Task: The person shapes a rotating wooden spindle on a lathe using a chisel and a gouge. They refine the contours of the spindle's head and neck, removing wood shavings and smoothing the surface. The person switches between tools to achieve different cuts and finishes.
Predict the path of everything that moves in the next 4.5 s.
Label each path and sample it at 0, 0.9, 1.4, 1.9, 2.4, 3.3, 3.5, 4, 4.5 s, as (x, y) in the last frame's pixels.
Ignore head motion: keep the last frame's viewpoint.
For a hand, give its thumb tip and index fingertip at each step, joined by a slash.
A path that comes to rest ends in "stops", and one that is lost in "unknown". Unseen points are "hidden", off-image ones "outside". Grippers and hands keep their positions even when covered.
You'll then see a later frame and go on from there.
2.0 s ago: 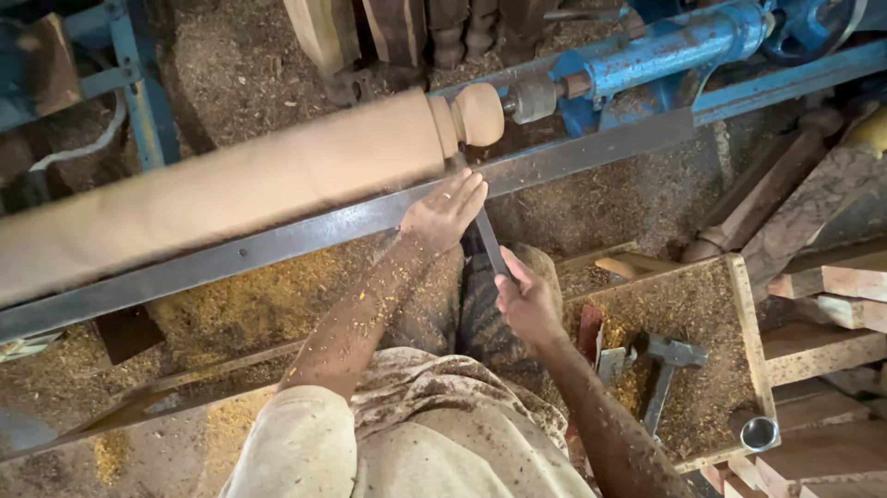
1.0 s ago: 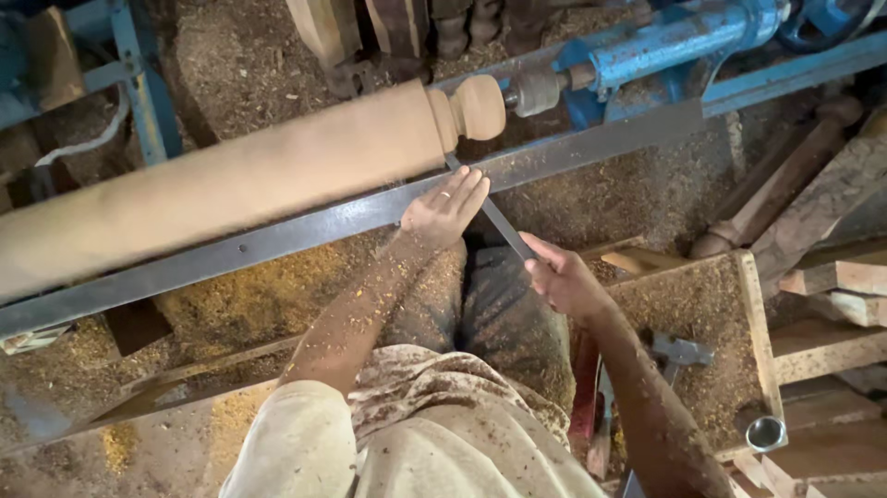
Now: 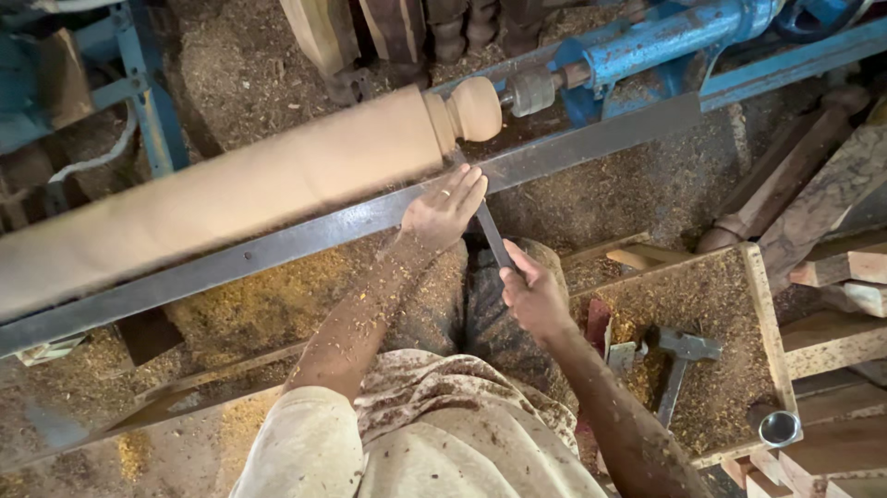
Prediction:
dark flat steel chisel: (492, 234) (494, 229) (501, 225) (493, 229) (559, 249) (606, 381) (616, 402) (616, 402) hidden
wide gouge with wooden handle: (619, 362) (619, 362) (619, 362) (619, 362) (619, 362) (619, 362) outside (653, 398) (625, 357)
red sandpaper strip: (597, 325) (597, 325) (597, 325) (597, 325) (597, 325) (597, 325) (597, 325) (597, 325) (565, 333)
left hand: (474, 201)/(482, 178) (468, 203)/(482, 179) (467, 206)/(481, 179) (472, 203)/(480, 181) (498, 234)/(498, 195) (507, 359)/(504, 335) (492, 359)/(491, 327) (499, 353)/(498, 322) (478, 352)/(475, 326)
right hand: (504, 276)/(504, 243) (507, 279)/(506, 247) (526, 267)/(523, 236) (499, 272)/(497, 241) (543, 308)/(550, 279) (559, 399)/(575, 387) (581, 398)/(603, 397) (608, 405)/(605, 400) (573, 367)/(591, 368)

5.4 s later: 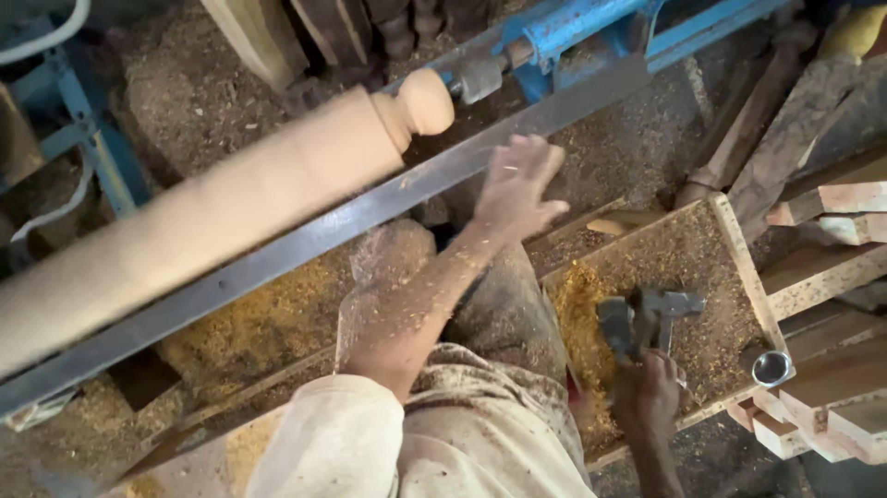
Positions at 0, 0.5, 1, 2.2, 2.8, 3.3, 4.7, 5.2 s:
shiny narrow steel chisel: hidden (514, 231) (464, 236) (459, 229) (461, 226) (462, 224) (471, 211) (478, 204)
left hand: (567, 210)/(553, 147) (473, 255)/(485, 229) (428, 224)/(448, 195) (430, 213)/(437, 188) (426, 214)/(435, 185) (427, 213)/(435, 183) (426, 214)/(438, 177) (430, 208)/(442, 171)
right hand: (631, 361)/(635, 348) (519, 265)/(514, 249) (479, 268)/(472, 236) (479, 262)/(474, 226) (478, 258)/(474, 224) (483, 253)/(476, 220) (496, 237)/(487, 210) (504, 225)/(490, 200)

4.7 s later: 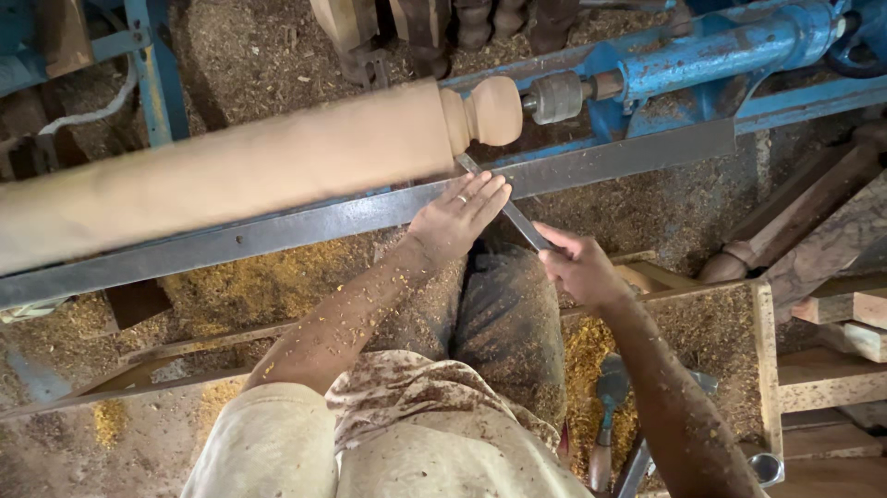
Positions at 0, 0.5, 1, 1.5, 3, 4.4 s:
shiny narrow steel chisel: (524, 225) (533, 220) (538, 215) (542, 207) (537, 220) (528, 221)
left hand: (480, 219)/(505, 186) (486, 214)/(510, 181) (487, 213)/(511, 179) (488, 210)/(513, 176) (494, 207)/(520, 179) (495, 208)/(515, 182)
right hand: (544, 260)/(540, 228) (555, 250)/(546, 219) (564, 245)/(551, 216) (572, 236)/(558, 208) (557, 239)/(551, 217) (547, 246)/(544, 222)

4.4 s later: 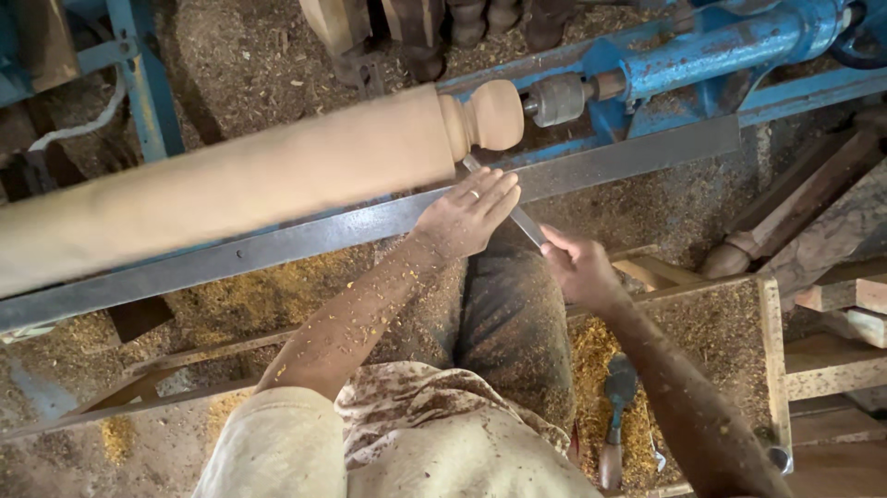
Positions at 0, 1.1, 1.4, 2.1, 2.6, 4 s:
shiny narrow steel chisel: (528, 227) (495, 246) (506, 248) (525, 227) (524, 226) (530, 238)
right hand: (548, 251)/(543, 227) (498, 268)/(504, 247) (505, 282)/(503, 269) (540, 247)/(529, 224) (538, 249)/(533, 224) (533, 263)/(525, 255)

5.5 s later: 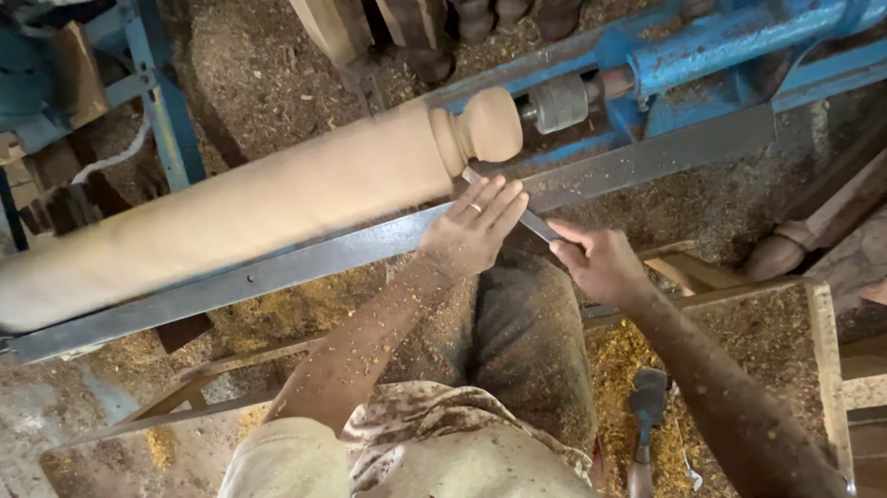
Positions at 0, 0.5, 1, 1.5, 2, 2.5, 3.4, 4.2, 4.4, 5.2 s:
shiny narrow steel chisel: (541, 228) (528, 240) (511, 252) (503, 260) (489, 264) (486, 264) (484, 267) stops
left hand: (503, 225)/(521, 193) (502, 235)/(514, 201) (497, 234)/(509, 203) (494, 237)/(510, 209) (491, 242)/(506, 215) (489, 242)/(504, 210) (486, 242)/(502, 211) (487, 243)/(506, 218) (486, 244)/(505, 214) (488, 244)/(505, 208)
right hand: (559, 248)/(554, 227) (538, 261)/(542, 233) (517, 273)/(523, 245) (502, 281)/(508, 251) (484, 289)/(492, 256) (478, 291)/(488, 257) (475, 291)/(485, 255) (475, 281)/(488, 250) (470, 279)/(484, 248) (464, 274)/(480, 245)

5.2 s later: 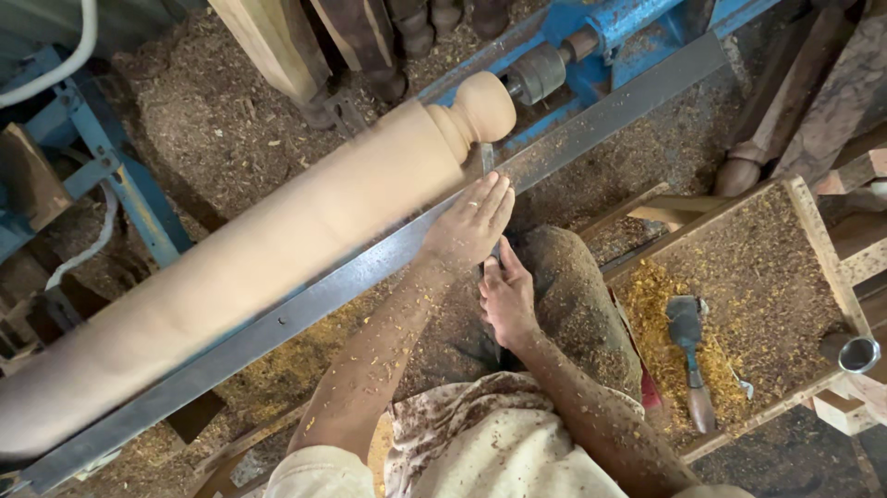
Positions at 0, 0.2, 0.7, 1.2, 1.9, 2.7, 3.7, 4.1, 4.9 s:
shiny narrow steel chisel: (495, 249) (495, 248) (495, 247) (496, 245) (496, 247) (516, 238) (541, 222) (550, 212) (563, 202)
left hand: (499, 227)/(507, 189) (499, 227)/(507, 188) (499, 228)/(509, 188) (501, 227)/(511, 188) (500, 225)/(511, 192) (508, 220)/(520, 186) (513, 214)/(529, 178) (519, 209)/(538, 175) (523, 209)/(545, 174)
right hand: (485, 260)/(491, 232) (485, 261)/(490, 233) (483, 261)/(492, 234) (483, 258)/(489, 230) (486, 260)/(488, 233) (517, 258)/(510, 234) (551, 246)/(540, 221) (568, 239)/(550, 212) (590, 227)/(575, 199)

